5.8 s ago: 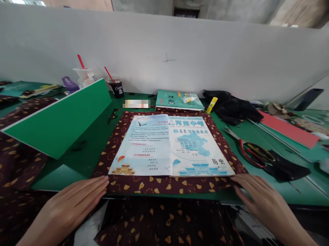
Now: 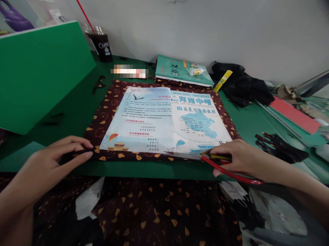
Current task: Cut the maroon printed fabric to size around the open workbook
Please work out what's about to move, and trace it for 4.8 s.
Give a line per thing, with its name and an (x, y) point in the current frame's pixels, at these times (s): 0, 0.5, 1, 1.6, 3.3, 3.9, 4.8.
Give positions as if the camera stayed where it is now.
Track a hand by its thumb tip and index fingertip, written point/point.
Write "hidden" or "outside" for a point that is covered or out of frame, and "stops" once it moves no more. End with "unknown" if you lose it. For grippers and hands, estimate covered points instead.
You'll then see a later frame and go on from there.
red-handled scissors: (211, 159) (215, 148) (206, 157) (206, 160) (228, 119) (220, 119) (253, 135)
maroon printed fabric: (160, 158) (162, 157) (160, 157) (160, 158) (164, 166) (167, 164) (176, 162)
open light-blue workbook: (171, 120) (171, 120) (171, 120) (171, 120) (171, 120) (173, 120) (180, 120)
left hand: (90, 154)/(86, 155) (91, 154)/(86, 155) (92, 153)/(86, 156) (91, 154)/(87, 155) (112, 130)/(113, 117) (132, 128)/(133, 113) (125, 162)/(133, 151)
right hand: (211, 174)/(215, 165) (213, 171)/(210, 150) (208, 183)/(205, 159) (207, 185)/(215, 168) (221, 122)/(226, 119) (215, 121)/(220, 120) (242, 135)/(244, 134)

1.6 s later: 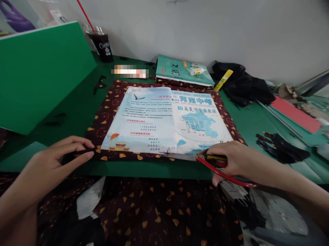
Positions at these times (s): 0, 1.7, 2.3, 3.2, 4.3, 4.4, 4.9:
red-handled scissors: (207, 159) (228, 119) (220, 118) (254, 134) (249, 160) (242, 163) (206, 155)
maroon printed fabric: (160, 158) (165, 166) (168, 164) (177, 162) (179, 162) (178, 160) (167, 152)
open light-blue workbook: (172, 120) (172, 120) (174, 120) (180, 120) stops
left hand: (92, 154)/(88, 155) (112, 130)/(114, 117) (133, 128)/(134, 113) (126, 162)/(134, 151) (115, 146)/(119, 143) (114, 142)/(119, 141) (114, 142)/(116, 141)
right hand: (208, 185)/(215, 168) (222, 122)/(227, 119) (215, 121)/(220, 120) (243, 134)/(245, 134) (238, 168)/(243, 157) (234, 171)/(238, 159) (201, 169)/(206, 155)

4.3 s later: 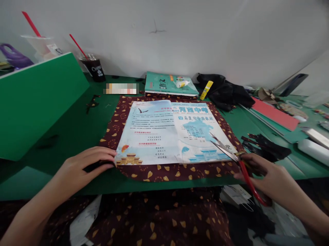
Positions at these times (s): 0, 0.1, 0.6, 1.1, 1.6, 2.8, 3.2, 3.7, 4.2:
red-handled scissors: (242, 163) (236, 166) (201, 163) (202, 163) (199, 164) (205, 164) (201, 165) (200, 167) (199, 168)
maroon printed fabric: (176, 172) (175, 170) (163, 163) (161, 164) (161, 164) (162, 163) (161, 164) stops
right hand: (233, 172)/(237, 160) (230, 176)/(232, 163) (197, 177)/(202, 162) (199, 176)/(203, 163) (198, 178)/(201, 165) (204, 178)/(207, 164) (198, 180)/(202, 165) (199, 183)/(205, 170) (199, 184)/(207, 172)

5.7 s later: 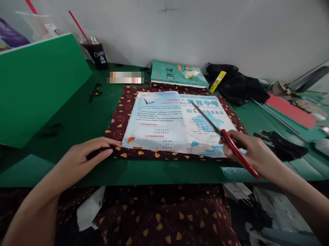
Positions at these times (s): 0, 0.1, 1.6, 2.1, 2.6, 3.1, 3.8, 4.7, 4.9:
red-handled scissors: hidden hidden (201, 163) (201, 163) (200, 163) (200, 163) (203, 150) (193, 162) (193, 163)
maroon printed fabric: (175, 156) (175, 156) (163, 157) (163, 158) (163, 158) (163, 158) (172, 156) (160, 158) (160, 158)

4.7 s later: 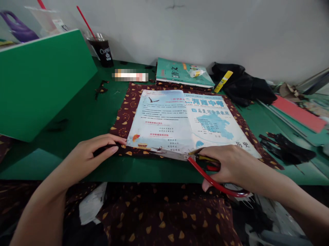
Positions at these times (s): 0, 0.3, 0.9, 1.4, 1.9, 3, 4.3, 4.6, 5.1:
red-handled scissors: (197, 162) (197, 162) (201, 152) (186, 158) (183, 158) (183, 159) (178, 159) (182, 157) (177, 159)
maroon printed fabric: (164, 156) (165, 157) (176, 155) (161, 156) (159, 156) (159, 156) (151, 156) (157, 156) (152, 157)
right hand: (197, 187)/(199, 164) (198, 185)/(202, 167) (203, 188)/(199, 151) (186, 191)/(187, 157) (182, 190)/(185, 160) (180, 184)/(196, 167) (177, 189)/(181, 159) (182, 184)/(185, 159) (176, 185)/(182, 162)

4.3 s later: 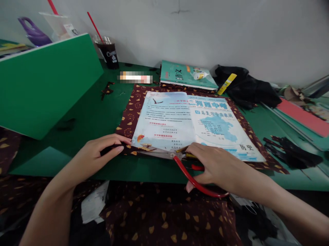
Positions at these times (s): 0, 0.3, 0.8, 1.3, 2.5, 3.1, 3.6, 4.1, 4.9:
red-handled scissors: (182, 160) (186, 158) (181, 160) (181, 159) (198, 136) (267, 134) (243, 129) (266, 105) (231, 111)
maroon printed fabric: (154, 156) (160, 157) (155, 157) (156, 156) (177, 157) (192, 168) stops
left hand: (124, 147)/(129, 146) (124, 147)/(129, 146) (124, 148)/(129, 147) (124, 147)/(129, 146) (125, 147)/(129, 146) (114, 139)/(115, 143) (123, 148)/(128, 129) (129, 122)/(135, 111) (144, 124)/(147, 107)
right hand: (181, 189)/(185, 160) (186, 185)/(189, 160) (180, 185)/(186, 163) (179, 181)/(191, 167) (193, 165)/(195, 136) (267, 134)/(274, 134) (247, 132)/(247, 128) (262, 110)/(261, 109) (231, 113)/(233, 112)

